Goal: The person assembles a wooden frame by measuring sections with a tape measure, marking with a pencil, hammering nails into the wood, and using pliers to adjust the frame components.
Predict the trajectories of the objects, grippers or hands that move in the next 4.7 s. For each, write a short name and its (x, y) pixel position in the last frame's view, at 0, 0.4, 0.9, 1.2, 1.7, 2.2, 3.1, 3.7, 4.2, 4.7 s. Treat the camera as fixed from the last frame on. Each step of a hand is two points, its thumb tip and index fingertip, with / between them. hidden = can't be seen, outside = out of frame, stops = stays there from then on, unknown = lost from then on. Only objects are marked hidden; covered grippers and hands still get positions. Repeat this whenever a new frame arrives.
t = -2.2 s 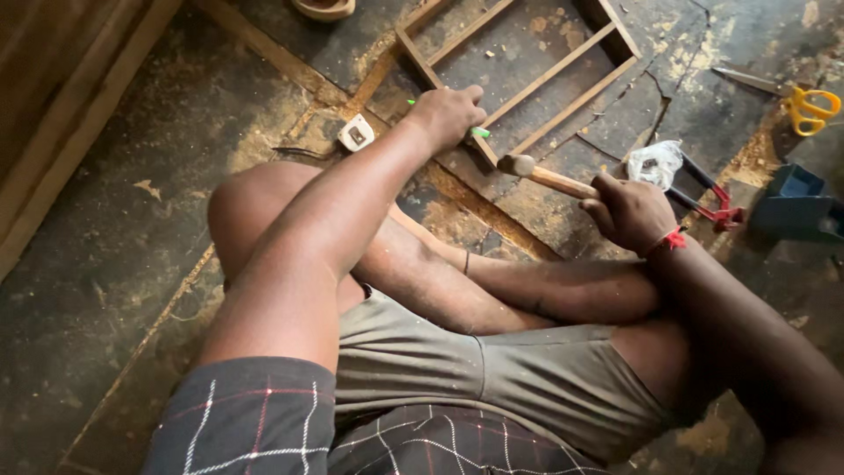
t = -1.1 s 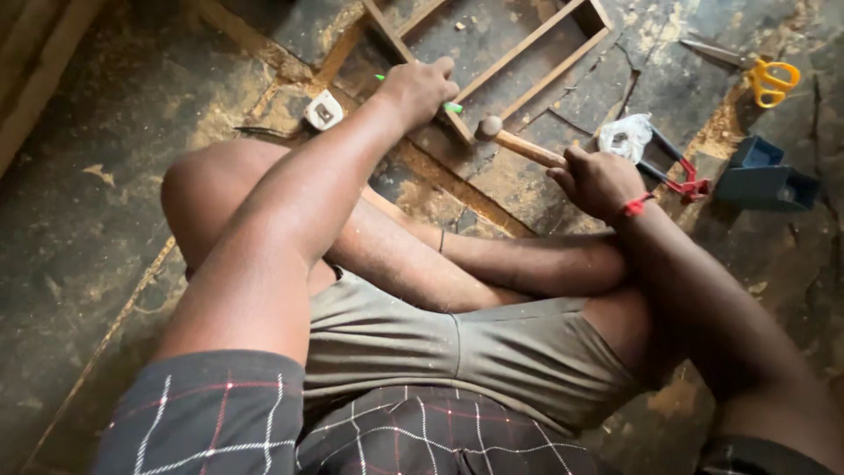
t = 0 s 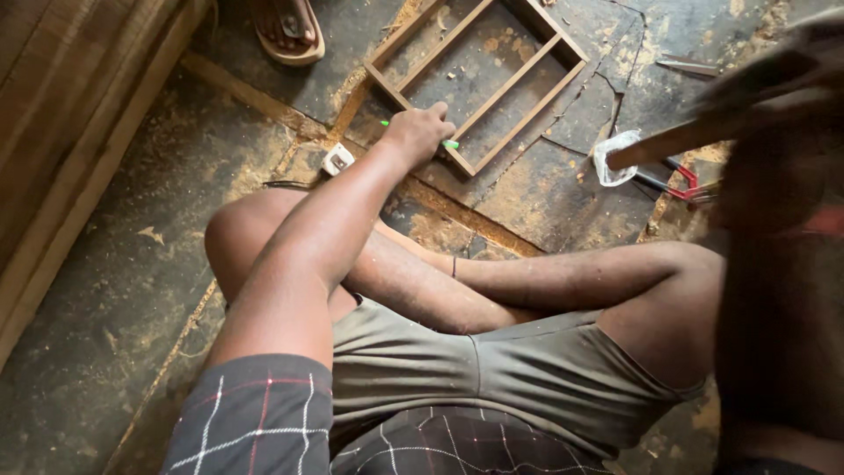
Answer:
hammer with wooden handle: (705, 128) (612, 189) (698, 133) (621, 145) (534, 146) (577, 198) (590, 207) (574, 208) stops
green pen: (422, 135) (428, 137) (428, 129) (432, 134) (427, 128) (427, 129) (409, 140) (423, 201) (427, 232) (450, 225)
wooden frame with dividers: (476, 69) (482, 74) (484, 71) (484, 74) (480, 68) (486, 65) (466, 54) stops
left hand: (434, 134)/(444, 138) (440, 130)/(448, 133) (442, 128)/(451, 133) (450, 130)/(458, 133) (447, 130)/(448, 127) (448, 132)/(452, 129) (426, 152)/(445, 121) (424, 210)/(438, 200) (430, 243)/(443, 232) (446, 229)/(457, 214)
right hand: (659, 147)/(662, 153) (619, 162)/(623, 165) (597, 146)/(612, 142) (644, 111)/(651, 117) (521, 162)/(537, 141) (507, 167)/(505, 153) (517, 208)/(523, 196) (505, 219)/(518, 205) (474, 249)/(496, 241) (457, 272)/(475, 251)

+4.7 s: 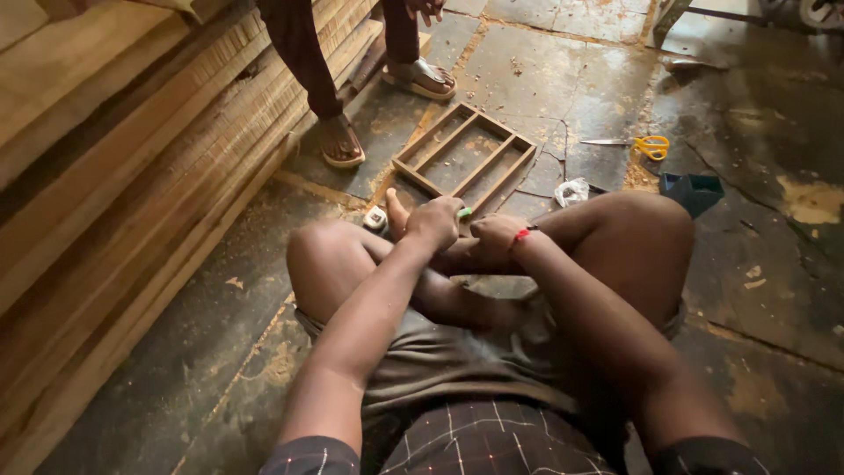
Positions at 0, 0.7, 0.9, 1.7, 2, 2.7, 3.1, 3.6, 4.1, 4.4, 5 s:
green pen: (459, 214) (463, 172) (465, 178) (468, 182) (466, 182) (466, 189) (468, 185) (482, 177) (483, 176) (481, 181) (495, 189)
left hand: (457, 214)/(463, 207) (475, 167)/(482, 165) (477, 174)/(479, 171) (477, 179)/(480, 176) (478, 178)/(480, 177) (480, 186)/(479, 190) (479, 182)/(469, 189) (476, 187)/(470, 190) (472, 192)/(471, 189) (470, 195)/(470, 194) (467, 209)/(463, 205)
right hand: (471, 254)/(481, 243) (462, 198)/(466, 198) (472, 206)/(471, 204) (469, 205)/(469, 207) (468, 207)/(467, 207) (471, 215)/(472, 216) (472, 205)/(472, 208) (476, 187)/(472, 185) (474, 187)/(474, 186) (473, 191)/(473, 192) (475, 195)/(482, 193)

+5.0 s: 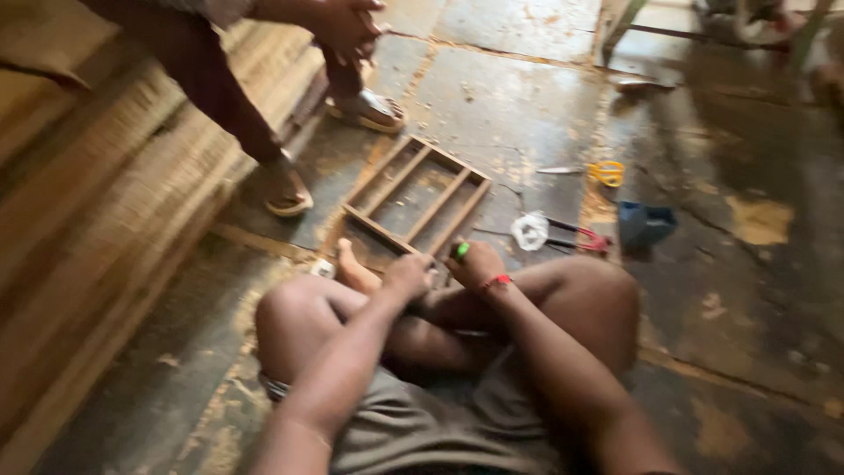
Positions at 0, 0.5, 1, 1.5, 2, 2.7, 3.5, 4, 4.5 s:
green pen: (462, 249) (491, 243) (512, 199) (463, 215) (458, 227) (458, 224) (476, 232) (474, 239) (483, 219)
white tape measure: (322, 269) (322, 269) (322, 269) (327, 252) (332, 226) (412, 208) (350, 203) (352, 218) (356, 228)
left hand: (435, 269)/(430, 262) (433, 299)/(438, 290) (311, 269)/(309, 256) (326, 272)/(322, 262) (339, 232)/(336, 225) (431, 211)/(425, 202) (361, 213)/(362, 202) (363, 225)/(363, 214) (362, 238)/(362, 230)
right hand: (441, 258)/(449, 253) (471, 230)/(470, 225) (491, 184)/(482, 186) (446, 207)/(444, 208) (447, 223)/(439, 218) (434, 222)/(435, 225) (460, 230)/(468, 232) (460, 240)/(466, 240) (465, 223)/(470, 223)

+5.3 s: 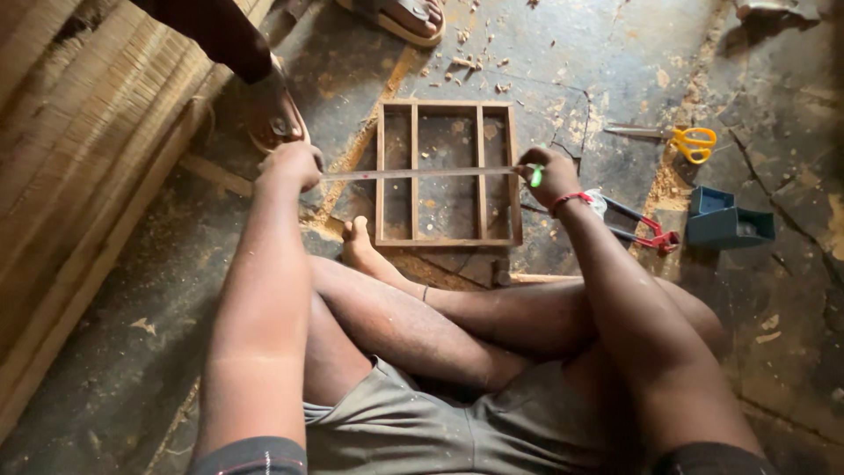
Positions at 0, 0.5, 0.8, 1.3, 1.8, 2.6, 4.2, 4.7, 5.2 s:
green pen: (537, 175) (526, 164) (522, 168) (520, 180) (530, 171) (515, 173) (512, 175) (529, 169) (537, 187)
white tape measure: (309, 173) (300, 177) (304, 178) (300, 166) (308, 169) (309, 167) (314, 169) (326, 165) (332, 171)
left hand: (311, 180)/(322, 168) (306, 183)/(312, 173) (306, 181)/(317, 172) (306, 172)/(316, 159) (309, 174)/(317, 163) (317, 172)/(320, 158) (317, 175)/(323, 165) (338, 169)/(340, 158) (340, 175)/(339, 167)
right hand: (519, 168)/(522, 165) (511, 167)/(508, 161) (505, 171)/(507, 163) (504, 174)/(507, 168) (513, 171)/(514, 166) (509, 177)/(504, 167) (496, 175)/(494, 172) (506, 178)/(504, 175) (512, 178)/(516, 181)

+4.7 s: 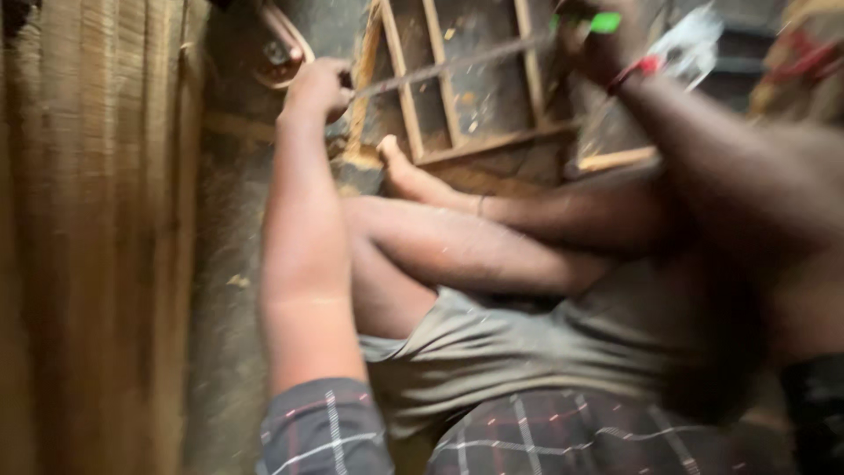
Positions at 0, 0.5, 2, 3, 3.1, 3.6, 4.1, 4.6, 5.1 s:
green pen: (588, 22) (603, 45) (569, 48) stops
right hand: (558, 44)/(555, 41) (567, 41)/(572, 44) (549, 50)/(544, 48) stops

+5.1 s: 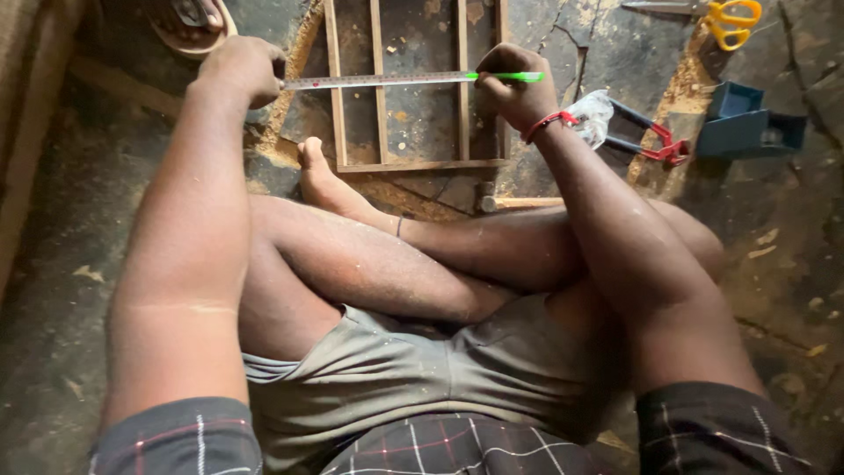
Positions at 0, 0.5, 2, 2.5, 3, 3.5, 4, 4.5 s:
green pen: (505, 77) (510, 77) (510, 78) (508, 73) (515, 94) (511, 78) (512, 70) (511, 79)
white tape measure: (272, 79) (273, 78) (272, 72) (266, 69) (280, 80) (267, 60) (271, 72) (274, 73)
left hand: (276, 87)/(285, 66) (279, 85)/(285, 63) (270, 84)/(280, 73) (264, 77)/(277, 65) (276, 83)/(294, 68) (266, 65)/(280, 47) (271, 77)/(282, 58) (265, 75)/(287, 63)
right hand: (484, 75)/(483, 75) (492, 73)/(491, 74) (492, 72)/(490, 75) (489, 73)/(488, 71) (492, 93)/(493, 92) (494, 76)/(490, 72) (492, 66)/(491, 66) (495, 78)/(491, 74)

